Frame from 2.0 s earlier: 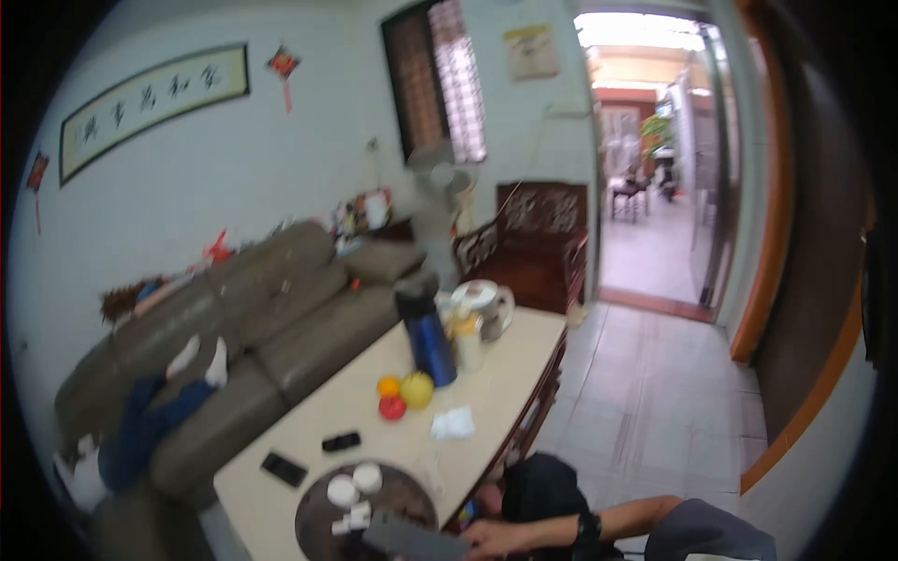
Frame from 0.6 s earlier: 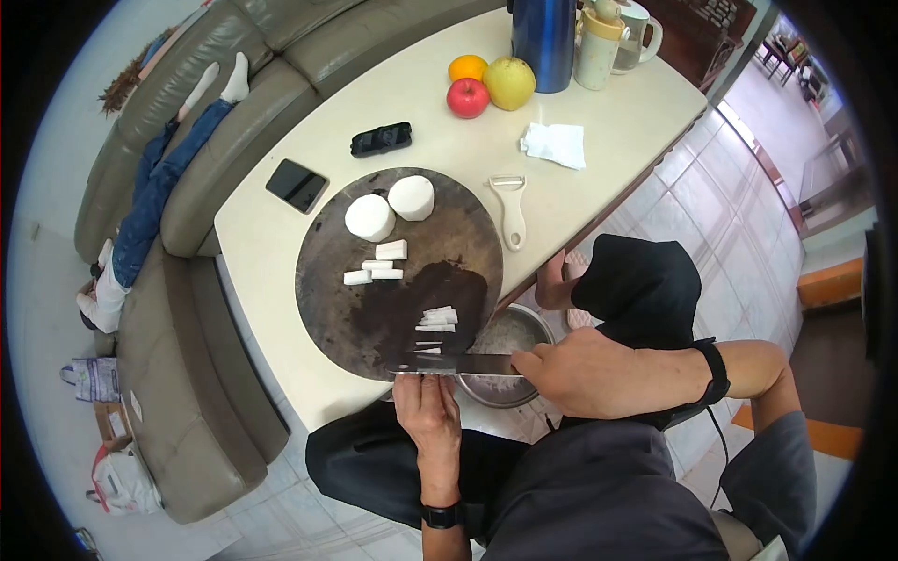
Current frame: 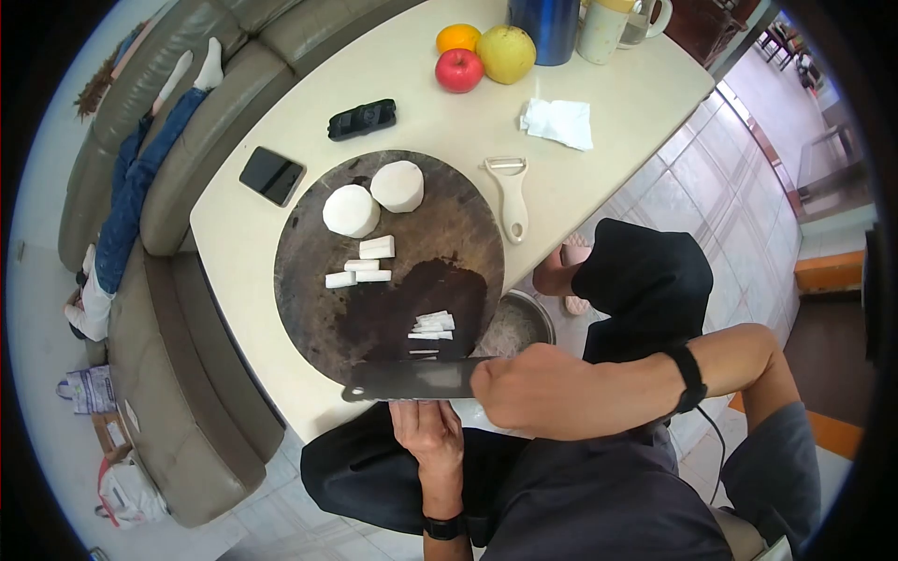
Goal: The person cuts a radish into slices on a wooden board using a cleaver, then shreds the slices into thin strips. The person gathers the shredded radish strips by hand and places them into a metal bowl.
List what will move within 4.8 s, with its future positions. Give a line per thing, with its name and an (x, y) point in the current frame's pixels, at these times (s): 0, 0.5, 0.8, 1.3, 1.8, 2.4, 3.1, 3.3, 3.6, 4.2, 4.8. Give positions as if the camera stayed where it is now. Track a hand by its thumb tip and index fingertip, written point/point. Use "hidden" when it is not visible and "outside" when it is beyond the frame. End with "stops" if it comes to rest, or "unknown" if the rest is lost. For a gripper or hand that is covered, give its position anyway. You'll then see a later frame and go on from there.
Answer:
steel cleaver: (428, 379) (425, 379) (400, 378) (406, 380) (425, 377) (416, 359) (429, 375) (415, 369) (406, 357) (447, 380) (596, 207)
left hand: (433, 388)/(429, 378) (432, 389)/(429, 376) (435, 388)/(430, 376) (434, 389)/(429, 376) (432, 387)/(429, 375) (430, 372)/(420, 360) (433, 375)/(425, 367) (434, 374)/(426, 365) (430, 374)/(420, 366) (420, 398)/(417, 374) (440, 386)/(442, 365)
right hand: (515, 405)/(510, 389) (517, 402)/(510, 387) (487, 404)/(479, 384) (499, 404)/(494, 391) (516, 397)/(506, 383) (503, 384)/(502, 369) (518, 384)/(513, 371) (505, 378)/(498, 367) (490, 381)/(489, 367) (520, 407)/(542, 421) (640, 252)/(641, 275)

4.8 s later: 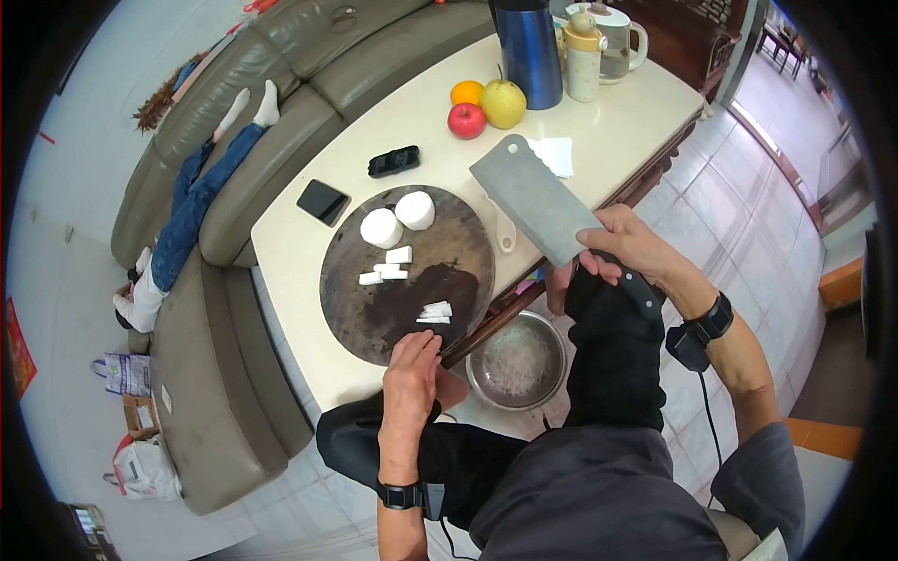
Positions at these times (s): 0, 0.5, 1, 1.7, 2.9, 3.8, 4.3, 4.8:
steel cleaver: (542, 208) (537, 202) (547, 202) (551, 199) (554, 195) (565, 193) stops
left hand: (436, 358)/(437, 338) (455, 368)/(460, 356) (493, 364)/(493, 351) (438, 327)/(430, 313) (431, 348)/(427, 337) (450, 331)/(447, 325) (438, 341)/(428, 331) (436, 347)/(433, 336)
right hand: (583, 239)/(587, 258) (568, 231)/(567, 247) (576, 234)/(571, 245) (582, 233)/(583, 246) (587, 232)/(591, 247) (598, 230)/(600, 247) stops

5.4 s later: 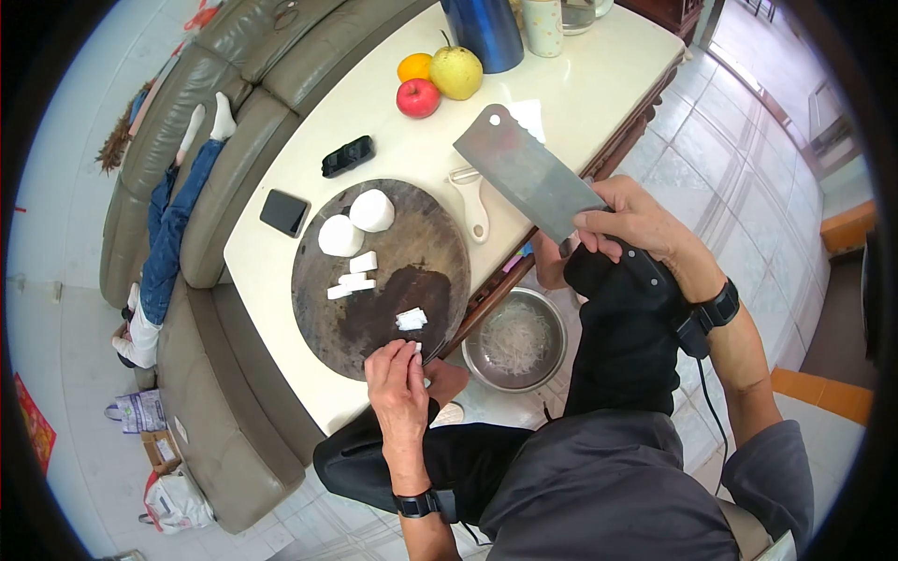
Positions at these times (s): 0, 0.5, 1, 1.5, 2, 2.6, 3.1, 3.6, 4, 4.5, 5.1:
steel cleaver: (536, 180) (536, 181) (534, 185) (537, 183) (540, 182) (541, 181) (541, 182) (540, 184) (539, 185) (505, 255) (470, 303)
pile of white radish slices: (411, 320) (411, 320) (411, 320) (414, 318) (411, 317) (411, 317) (411, 317) (411, 317) (411, 317) (411, 317) (408, 289)
left hand: (415, 358)/(412, 346) (423, 374)/(413, 352) (417, 376)/(399, 350) (412, 333)/(409, 320) (406, 351)/(410, 340) (420, 355)/(418, 336) (417, 354)/(415, 333) (408, 346)/(410, 330) (407, 342)/(409, 333) (395, 334)/(393, 316) (399, 345)/(392, 332)

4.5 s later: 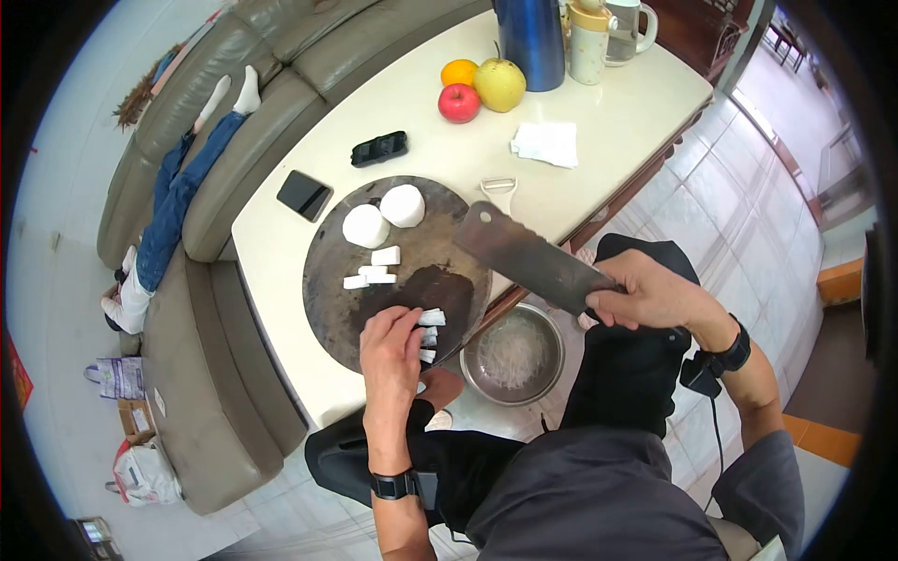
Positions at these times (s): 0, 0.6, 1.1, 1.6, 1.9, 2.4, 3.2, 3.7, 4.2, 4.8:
steel cleaver: (540, 266) (503, 308) (451, 341) (435, 338) (413, 335) (419, 340) (407, 335) (425, 347) (418, 345) (417, 343)
pile of white radish slices: (431, 317) (429, 289) stops
small stack of white radish slices: (427, 352) (427, 352) (426, 331) stops
left hand: (415, 331)/(415, 313) (418, 343)/(413, 328) (443, 361)/(433, 343) (441, 359)/(432, 343) (443, 359)/(432, 344) stops
right hand: (596, 301)/(603, 311) (573, 341)/(578, 332) (538, 353)/(526, 336) (519, 349)/(509, 330) (490, 349)/(486, 337) (491, 354)/(488, 340) (474, 355)/(472, 343) (502, 363)/(494, 350) stops

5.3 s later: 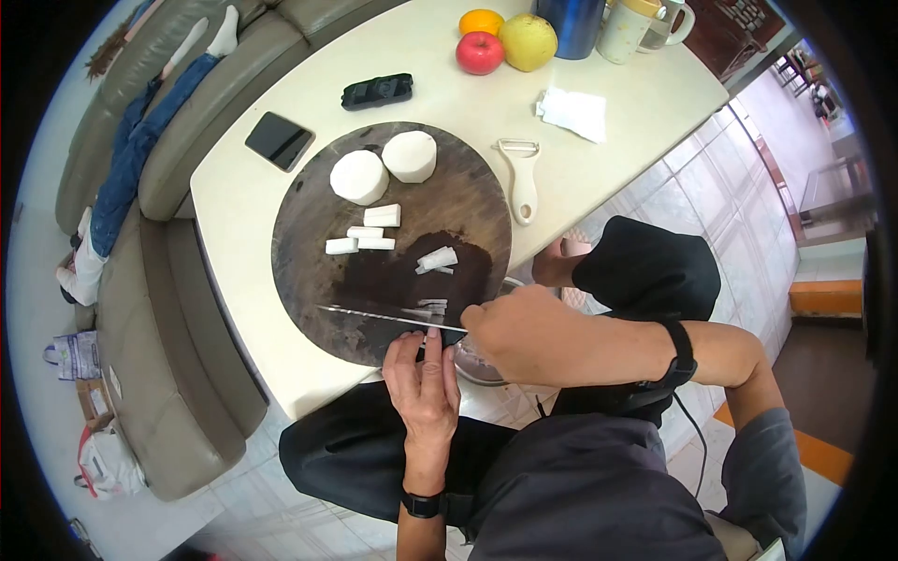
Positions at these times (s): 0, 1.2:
steel cleaver: (407, 317) (422, 346)
left hand: (445, 351)/(434, 335) (436, 362)/(431, 353)
right hand: (492, 351)/(488, 337) (511, 385)/(502, 371)

